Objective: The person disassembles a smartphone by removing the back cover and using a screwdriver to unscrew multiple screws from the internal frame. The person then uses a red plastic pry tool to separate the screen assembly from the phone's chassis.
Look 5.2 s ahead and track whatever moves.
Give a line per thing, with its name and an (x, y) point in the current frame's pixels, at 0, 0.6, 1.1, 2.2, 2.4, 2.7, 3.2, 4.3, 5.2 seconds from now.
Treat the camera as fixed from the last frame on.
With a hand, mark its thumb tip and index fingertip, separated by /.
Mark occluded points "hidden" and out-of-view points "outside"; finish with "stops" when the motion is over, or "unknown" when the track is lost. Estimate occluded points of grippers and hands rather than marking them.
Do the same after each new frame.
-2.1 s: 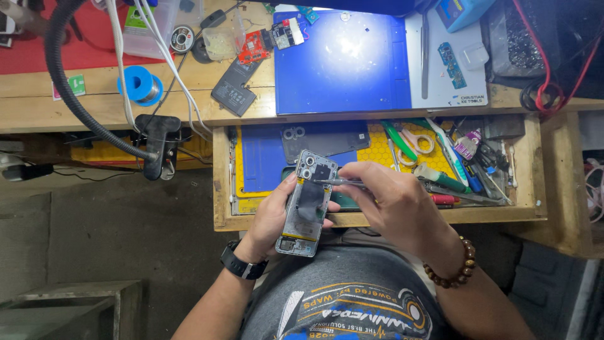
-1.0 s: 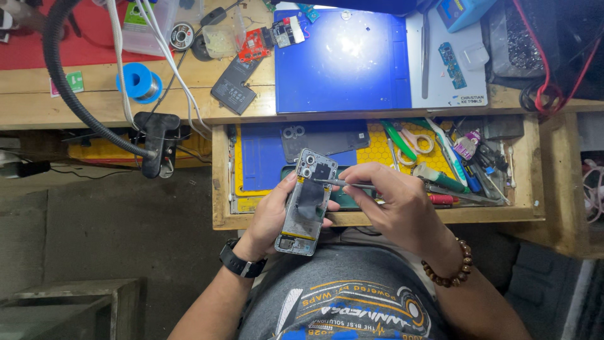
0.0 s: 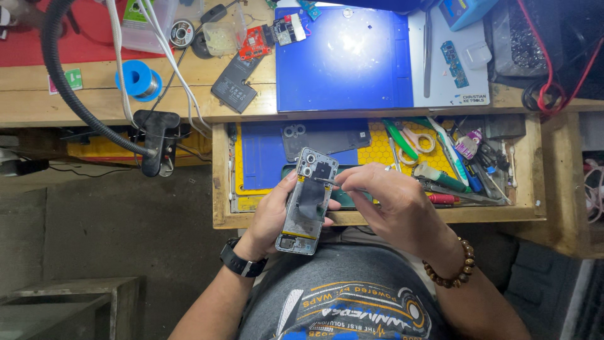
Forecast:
smartphone with exposed internals: (307, 201) (307, 202) (308, 201) (306, 199) (307, 196) (315, 197) (296, 174) (289, 167) (290, 156)
silver precision screwdriver with red cap: (353, 186) (351, 186) (353, 184) (381, 183) (388, 186) (382, 195) (380, 204) (334, 229) (349, 214)
left hand: (291, 171)/(327, 176) (291, 171)/(327, 174) (292, 171)/(328, 175) (289, 169)/(324, 169) (286, 164)/(331, 169) (297, 159)/(342, 168) (260, 152)/(311, 148) (260, 154)/(298, 144) (269, 155)/(299, 141)
right hand: (349, 193)/(346, 184) (350, 192)/(350, 184) (347, 190)/(351, 178) (376, 187)/(380, 177) (380, 191)/(382, 180) (369, 196)/(371, 189) (383, 209)/(386, 204) (330, 234)/(330, 220) (342, 221)/(341, 205)

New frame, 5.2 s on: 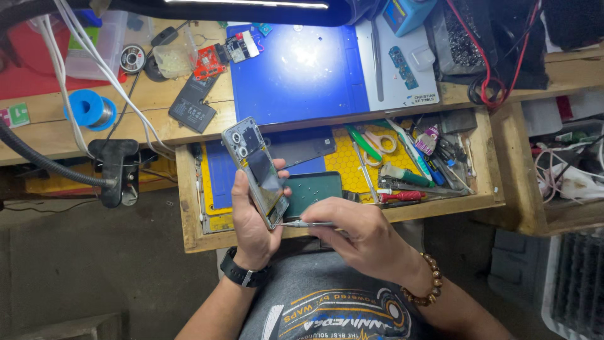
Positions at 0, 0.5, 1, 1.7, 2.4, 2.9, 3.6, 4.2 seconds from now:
smartphone with exposed internals: (256, 173) (253, 171) (245, 178) stops
silver precision screwdriver with red cap: (317, 224) (316, 223) (316, 218) (296, 224) (301, 222) (301, 222) (309, 220) (307, 217)
left hand: (233, 175)/(263, 157) (227, 172)/(262, 147) (212, 178)/(258, 152) (215, 179)/(257, 150) (214, 181)/(255, 151) stops
right hand: (311, 232)/(308, 216) (310, 234)/(305, 214) (311, 227)/(311, 216) (291, 232)/(291, 217) (296, 232)/(291, 218) (299, 231)/(295, 218) (306, 229)/(304, 216) (301, 227)/(298, 210)

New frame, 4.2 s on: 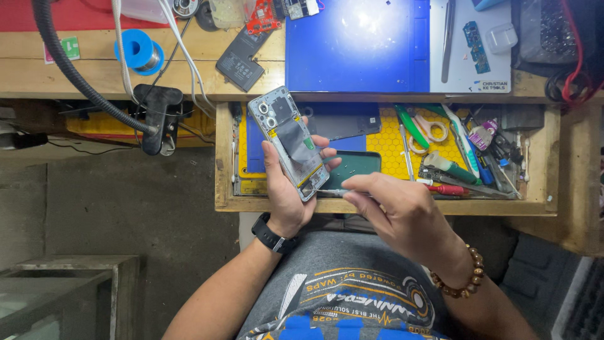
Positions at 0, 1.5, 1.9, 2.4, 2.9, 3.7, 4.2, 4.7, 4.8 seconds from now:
silver precision screwdriver with red cap: (354, 194) (355, 189) (365, 173) (370, 166) (370, 171) stops
right hand: (346, 203)/(347, 184) (352, 192)/(351, 179) (353, 178)/(352, 165) (356, 173)/(359, 157) (362, 177)/(359, 165) (359, 174)/(362, 166) (359, 173)/(359, 163) (360, 176)/(358, 164) (359, 179)/(358, 165)

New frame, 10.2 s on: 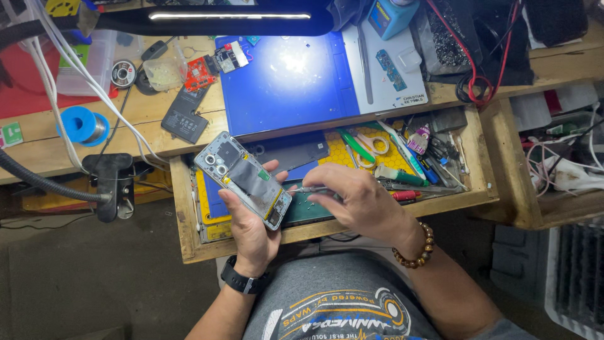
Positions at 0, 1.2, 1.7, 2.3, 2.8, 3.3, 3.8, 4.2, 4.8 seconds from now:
right hand: (312, 198)/(310, 184) (321, 199)/(316, 188) stops

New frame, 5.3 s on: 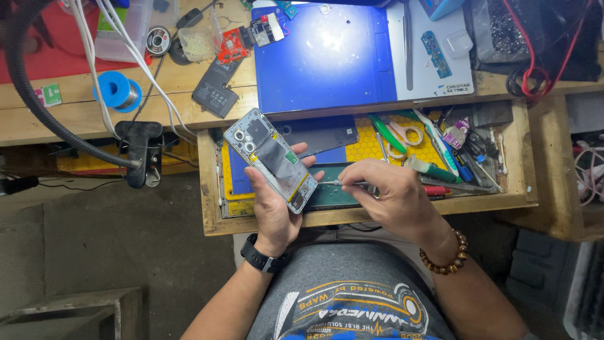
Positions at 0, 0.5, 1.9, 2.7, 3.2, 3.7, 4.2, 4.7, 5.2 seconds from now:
silver precision screwdriver with red cap: (355, 183) (356, 179) (359, 177) (325, 176) (329, 174) (339, 178) (337, 182) (329, 180) (328, 182)
left hand: (245, 171)/(284, 140) (244, 169)/(281, 140) (244, 169)/(282, 139) (249, 173)/(293, 145) (254, 170)/(293, 144) stops
right hand: (345, 188)/(347, 180) (338, 183)/(340, 176) (352, 184)/(344, 171) (315, 184)/(320, 175) (324, 182)/(330, 174) (337, 182)/(337, 175) (325, 186)/(325, 178) stops

